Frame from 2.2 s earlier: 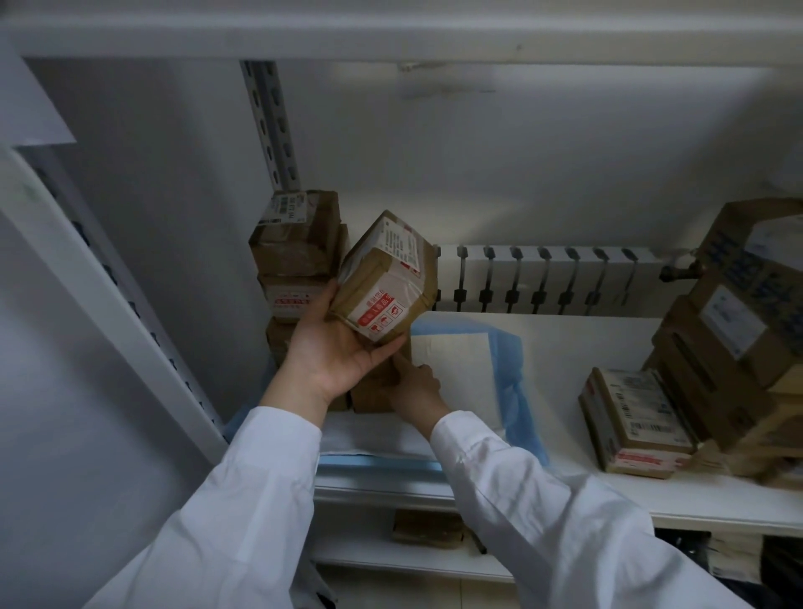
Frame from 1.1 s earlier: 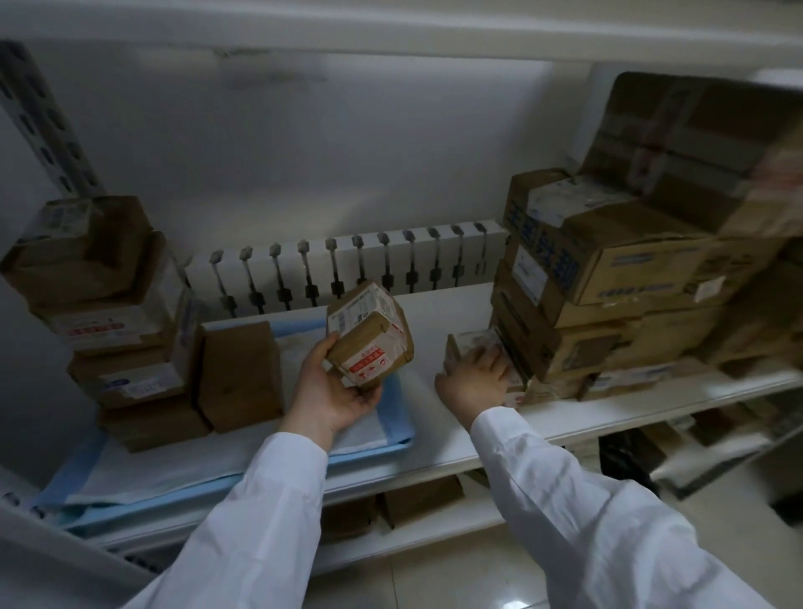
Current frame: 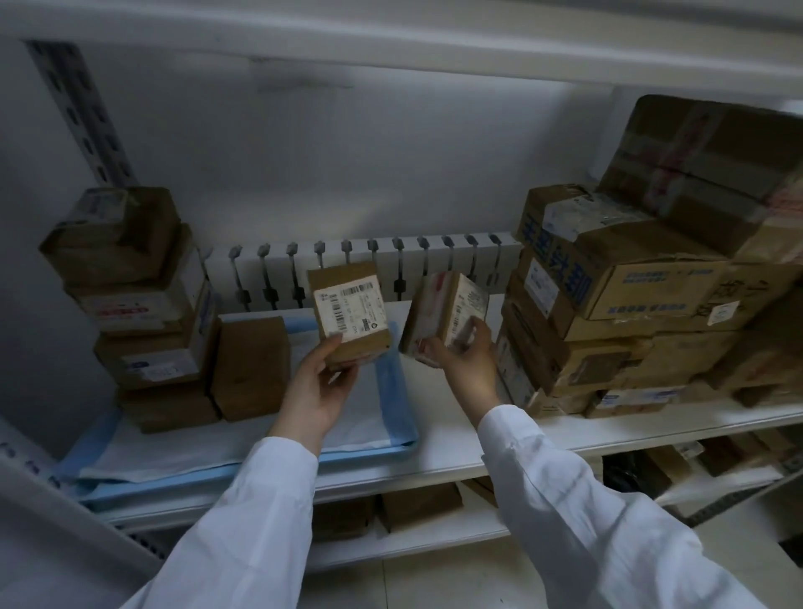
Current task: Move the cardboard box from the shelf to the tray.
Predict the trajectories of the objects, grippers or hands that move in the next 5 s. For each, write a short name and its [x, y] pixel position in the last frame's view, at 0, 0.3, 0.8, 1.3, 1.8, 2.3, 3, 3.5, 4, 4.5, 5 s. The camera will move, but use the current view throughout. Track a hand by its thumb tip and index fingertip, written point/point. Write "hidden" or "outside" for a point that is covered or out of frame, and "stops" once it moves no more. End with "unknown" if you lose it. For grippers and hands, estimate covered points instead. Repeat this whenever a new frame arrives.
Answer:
small cardboard box with red-printed tape and barcode label: [349, 314] [318, 307] [245, 227] [202, 238] [207, 219] [227, 253] [232, 282] stops
small flatter cardboard box with red-printed tape and label: [444, 318] [401, 323] [319, 331] [260, 333] [246, 345] [247, 353] stops
left hand: [345, 340]/[345, 330] [288, 325]/[321, 322] [187, 250]/[257, 252] [138, 256]/[221, 264] [137, 236]/[225, 253] [173, 254]/[225, 284] [173, 276]/[201, 287] [165, 283]/[192, 285] [162, 289]/[195, 294] [167, 285]/[148, 273] [341, 258]/[325, 245]
right hand: [427, 334]/[465, 315] [430, 316]/[411, 321] [322, 322]/[343, 315] [238, 332]/[272, 309] [250, 337]/[249, 308] [252, 333]/[277, 295] [250, 283]/[248, 269] [249, 287]/[249, 271] [233, 309]/[250, 275] [251, 303]/[292, 274] [382, 278]/[367, 267]

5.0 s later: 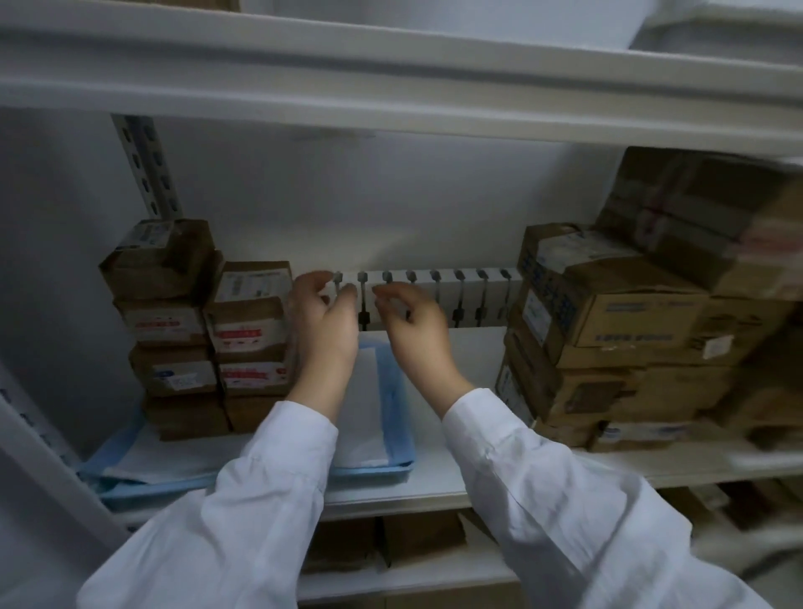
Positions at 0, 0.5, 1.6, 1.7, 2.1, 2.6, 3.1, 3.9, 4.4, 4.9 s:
cardboard box with blue print and white shipping label: [605, 289] [605, 289] [551, 276] [542, 270] [485, 258] [421, 294] [367, 355] [342, 388] [338, 388] [347, 397]
left hand: [346, 281]/[333, 270] [516, 302]/[519, 311] [583, 283]/[575, 297] [567, 281]/[555, 296] [479, 296]/[480, 296] [389, 344]/[402, 323] [355, 366]/[347, 367] [323, 407]/[322, 422] [317, 407]/[323, 413] [400, 344]/[404, 340]
right hand: [382, 300]/[370, 291] [530, 274]/[516, 260] [624, 275]/[648, 250] [632, 269]/[659, 243] [571, 261]/[570, 261] [441, 310]/[454, 296] [388, 346]/[385, 355] [360, 407]/[358, 403] [370, 384]/[369, 395] [421, 324]/[415, 324]

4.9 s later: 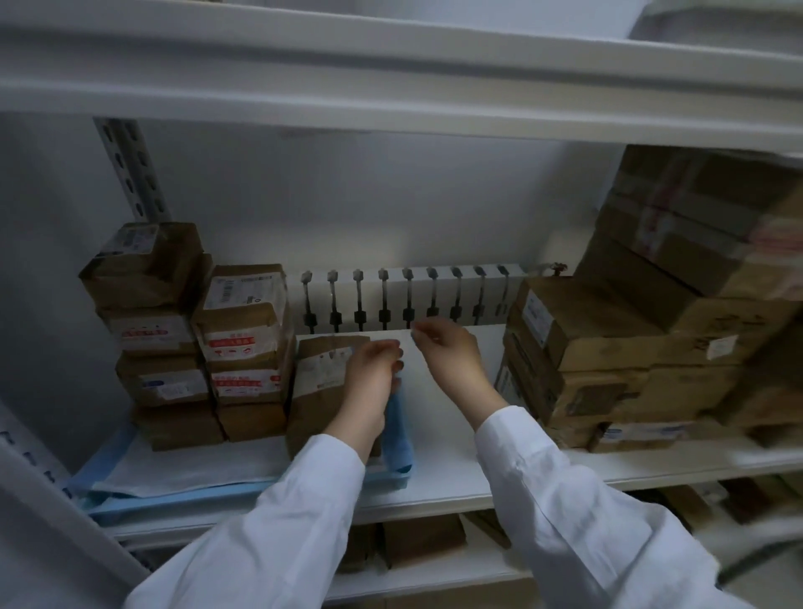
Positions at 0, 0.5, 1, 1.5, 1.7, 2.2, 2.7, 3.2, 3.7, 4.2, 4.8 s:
flat plain cardboard box with white side label: [583, 324] [552, 320] [544, 326] [487, 325] [484, 327] [445, 319] [403, 326] [368, 352] [351, 351] [323, 275] [309, 280]
cardboard box with dark tape patches: [571, 383] [571, 383] [571, 383] [586, 367] [583, 359] [571, 325] [506, 311] [436, 287] [425, 279] [396, 324] [335, 377]
left hand: [396, 349]/[401, 345] [541, 337]/[551, 344] [562, 315]/[545, 326] [497, 336]/[496, 339] [489, 338]/[485, 342] [438, 329]/[440, 334] [388, 345]/[384, 342] [349, 370]/[334, 362] [324, 370]/[316, 369] [277, 319]/[314, 317] [252, 307]/[280, 313]
right hand: [418, 328]/[412, 328] [595, 318]/[600, 301] [641, 319]/[636, 305] [604, 354]/[653, 384] [582, 344]/[592, 386] [586, 331]/[586, 351] [541, 327]/[519, 348] [426, 344]/[500, 292] [411, 342]/[491, 277] [396, 322]/[411, 338] [327, 353]/[347, 375]

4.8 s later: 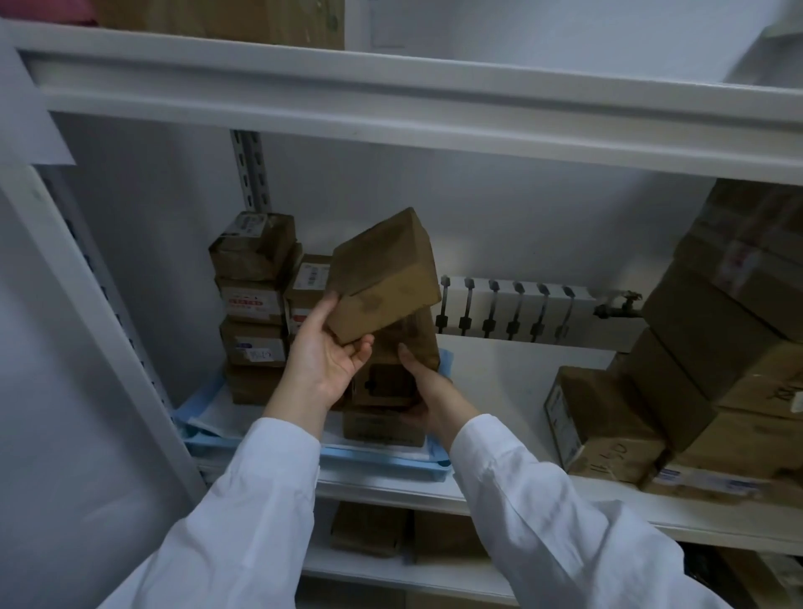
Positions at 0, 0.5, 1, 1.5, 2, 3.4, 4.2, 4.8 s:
flat plain cardboard box with white side label: [383, 275] [404, 316] [390, 319] [393, 319] [394, 334] stops
cardboard box with dark tape patches: [394, 364] [388, 385] stops
cardboard box with handwritten 1650: [602, 423] [602, 423] [602, 423] [602, 423] [602, 423] [580, 397] [553, 325] [476, 248]
left hand: [338, 290]/[358, 299] [379, 315]/[370, 324] [356, 311]/[351, 334] [353, 321]/[323, 334] [478, 320]/[480, 305] [564, 391]/[544, 407] [535, 347]/[514, 317] [479, 247]/[425, 236]
right hand: [391, 341]/[404, 366] [475, 304]/[451, 312] [421, 319]/[424, 312] [436, 323]/[432, 327] [518, 346]/[513, 342] [591, 381]/[591, 386] [617, 307]/[577, 315] [531, 236]/[508, 250]

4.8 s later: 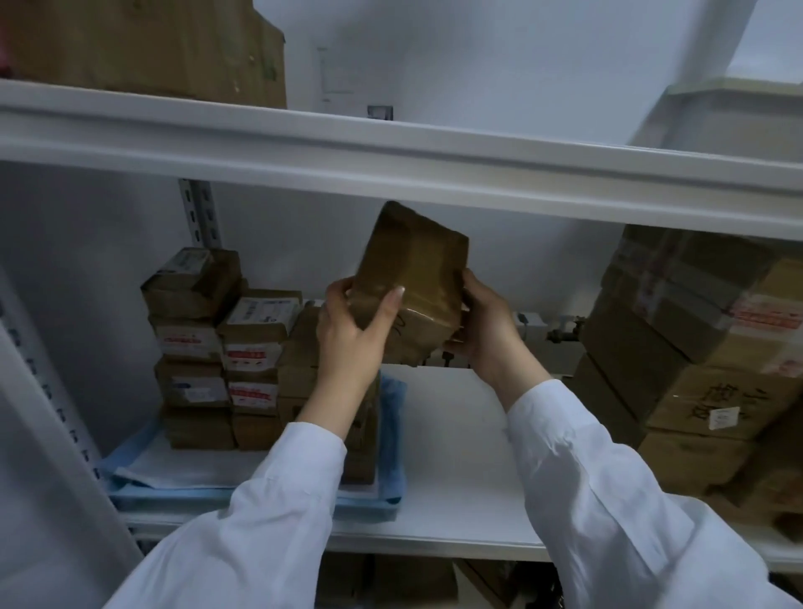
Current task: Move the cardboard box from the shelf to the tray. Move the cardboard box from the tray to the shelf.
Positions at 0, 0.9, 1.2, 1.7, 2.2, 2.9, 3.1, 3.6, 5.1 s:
cardboard box with handwritten 1650: [409, 283] [328, 307] [327, 307] [332, 306] stops
large taped cardboard box labelled K-9115: [711, 299] [711, 299] [711, 299] [711, 299] [711, 299] [715, 296] [695, 296] [655, 299] [576, 313]
left hand: [402, 284]/[358, 272] [291, 285]/[276, 296] [293, 284]/[268, 265] [299, 287]/[292, 266] [438, 281]/[386, 251] [750, 311]/[677, 293] outside/[713, 284] outside/[716, 281] [610, 262]/[583, 322]
right hand: [460, 270]/[441, 284] [372, 285]/[357, 304] [369, 293]/[361, 311] [374, 312]/[385, 318] [506, 297]/[493, 291] outside outside outside outside

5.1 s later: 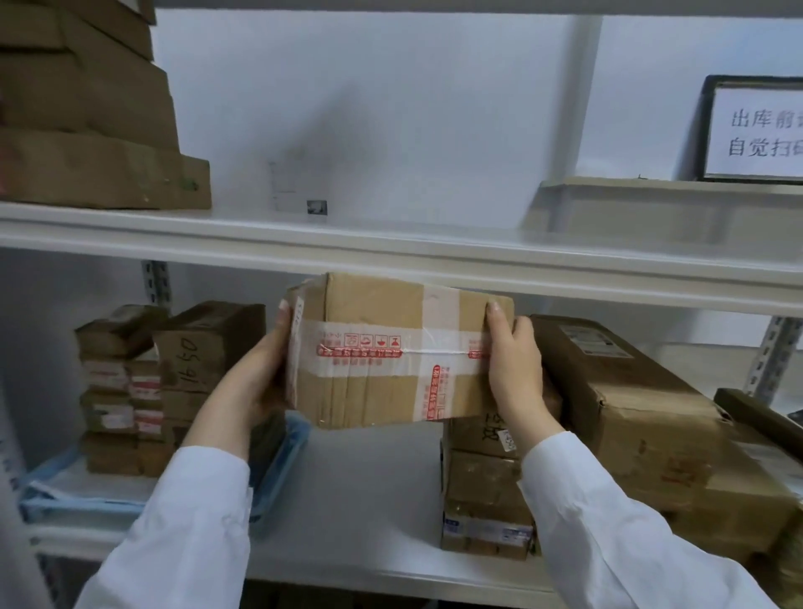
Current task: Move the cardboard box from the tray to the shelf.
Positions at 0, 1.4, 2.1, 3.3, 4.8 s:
large taped cardboard box labelled K-9115: [399, 352] [355, 81] [419, 105] [362, 178] [334, 174]
left hand: [293, 297]/[327, 344] outside [304, 95]/outside [311, 198]/[264, 156] [468, 368]/[445, 399]
right hand: [493, 301]/[489, 323] [459, 79]/[433, 122] [464, 132]/[451, 137] [372, 219]/[396, 174] [497, 371]/[528, 356]

